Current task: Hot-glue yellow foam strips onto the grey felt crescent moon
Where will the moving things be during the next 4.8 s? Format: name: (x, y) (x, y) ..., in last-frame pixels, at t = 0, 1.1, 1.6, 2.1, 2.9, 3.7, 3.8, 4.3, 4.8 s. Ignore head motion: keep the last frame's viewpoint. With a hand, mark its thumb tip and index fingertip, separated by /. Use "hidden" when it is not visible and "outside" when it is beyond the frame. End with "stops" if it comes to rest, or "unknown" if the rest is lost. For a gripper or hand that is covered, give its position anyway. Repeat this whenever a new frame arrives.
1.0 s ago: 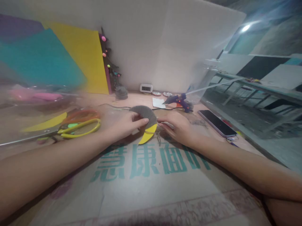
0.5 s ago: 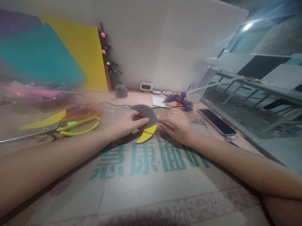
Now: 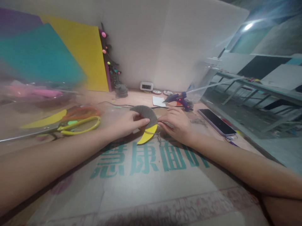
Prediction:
grey and yellow crescent moon: (151, 119) (151, 118) (145, 110) (146, 111) (147, 112) stops
grey yarn strand: (159, 134) (159, 134) (156, 128) (168, 112) (162, 118) (158, 122) (158, 122) (164, 120) (166, 128)
left hand: (150, 120)/(146, 127) (150, 121)/(148, 126) (143, 110)/(139, 117) unknown
right hand: (159, 123)/(158, 123) (159, 123)/(158, 122) (161, 125)/(159, 125) (174, 106)/(171, 104) (164, 115)/(163, 116) (160, 121)/(160, 123) (160, 120)/(161, 123) (163, 114)/(166, 118) (177, 96)/(179, 110)

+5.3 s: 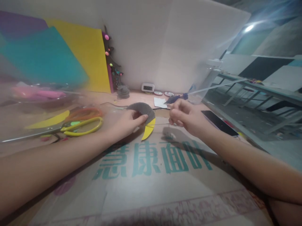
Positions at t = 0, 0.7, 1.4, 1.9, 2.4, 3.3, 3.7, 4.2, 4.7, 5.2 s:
grey and yellow crescent moon: (150, 115) (152, 118) (153, 120) (153, 120) (152, 118) (155, 119) stops
grey yarn strand: (169, 132) (163, 127) (163, 126) (162, 125) (174, 120) (187, 119) stops
left hand: (150, 115)/(146, 121) (152, 120)/(151, 123) (152, 123)/(151, 128) (153, 122)/(150, 128) (150, 120)/(148, 125) (156, 129)/(148, 124) (155, 131)/(158, 120) (152, 132)/(157, 122) (150, 128)/(154, 119) (153, 130)/(155, 122)
right hand: (172, 110)/(177, 114) (162, 121)/(163, 123) (163, 120)/(163, 122) (163, 122)/(161, 122) (178, 106)/(177, 103) (160, 119)/(163, 126) (160, 121)/(161, 125) (160, 124)/(159, 124) (159, 124)/(161, 125) (158, 125)/(158, 126)

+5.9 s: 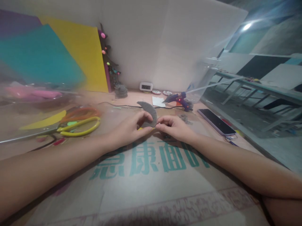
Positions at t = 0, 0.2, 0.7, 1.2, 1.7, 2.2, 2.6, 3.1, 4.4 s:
grey and yellow crescent moon: (154, 117) (154, 117) (153, 119) (154, 117) (153, 117) (150, 115) (143, 108) (141, 107) (153, 117)
grey yarn strand: (184, 117) (184, 117) (184, 117) (184, 117) (184, 117) (184, 117) (178, 119) (204, 102) (197, 108)
left hand: (153, 128)/(151, 123) (152, 128)/(151, 124) (147, 117)/(150, 117) (151, 121)/(147, 125) (150, 119)/(145, 126) (148, 116)/(144, 124) (142, 108)/(137, 116) (138, 106)/(136, 114) (150, 119)/(146, 125)
right hand: (155, 127)/(157, 128) (155, 128)/(158, 131) (156, 124)/(158, 127) (156, 121)/(159, 125) (156, 122)/(158, 126) (158, 120)/(158, 122) (176, 122)/(178, 124) (208, 100)/(210, 103) (156, 124)/(156, 125)

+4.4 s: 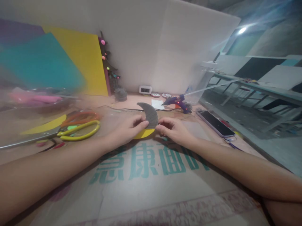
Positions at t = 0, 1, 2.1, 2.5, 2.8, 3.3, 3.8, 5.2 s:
left hand: (149, 122)/(145, 128) (151, 128)/(149, 129) (150, 124)/(146, 127) stops

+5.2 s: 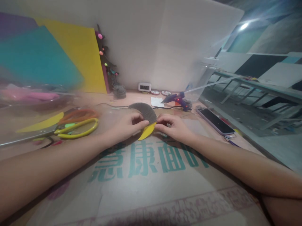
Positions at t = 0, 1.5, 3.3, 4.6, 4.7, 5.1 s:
grey and yellow crescent moon: (150, 117) (149, 114) (141, 115) (137, 109) (137, 108) (135, 108)
blue hot glue gun: (173, 97) (173, 97) (172, 98) (169, 117) stops
left hand: (150, 122)/(143, 127) (149, 119)/(143, 125) (146, 116)/(143, 117) (140, 111)/(138, 116) (139, 111)/(138, 115) (139, 111)/(138, 117)
right hand: (155, 125)/(156, 127) (154, 124)/(155, 124) (177, 106)/(179, 100) (162, 123)/(165, 121) (163, 122)/(164, 119) (163, 120)/(165, 121)

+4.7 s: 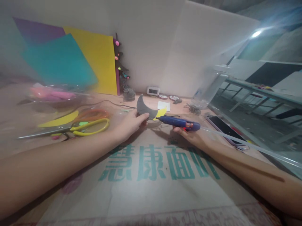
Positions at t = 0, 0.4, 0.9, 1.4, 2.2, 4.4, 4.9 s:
left hand: (149, 115)/(147, 118) (149, 114)/(147, 121) (149, 114)/(146, 120) (150, 114)/(146, 121) (150, 115)/(147, 120) (151, 116)/(146, 123) (151, 117)/(147, 125)

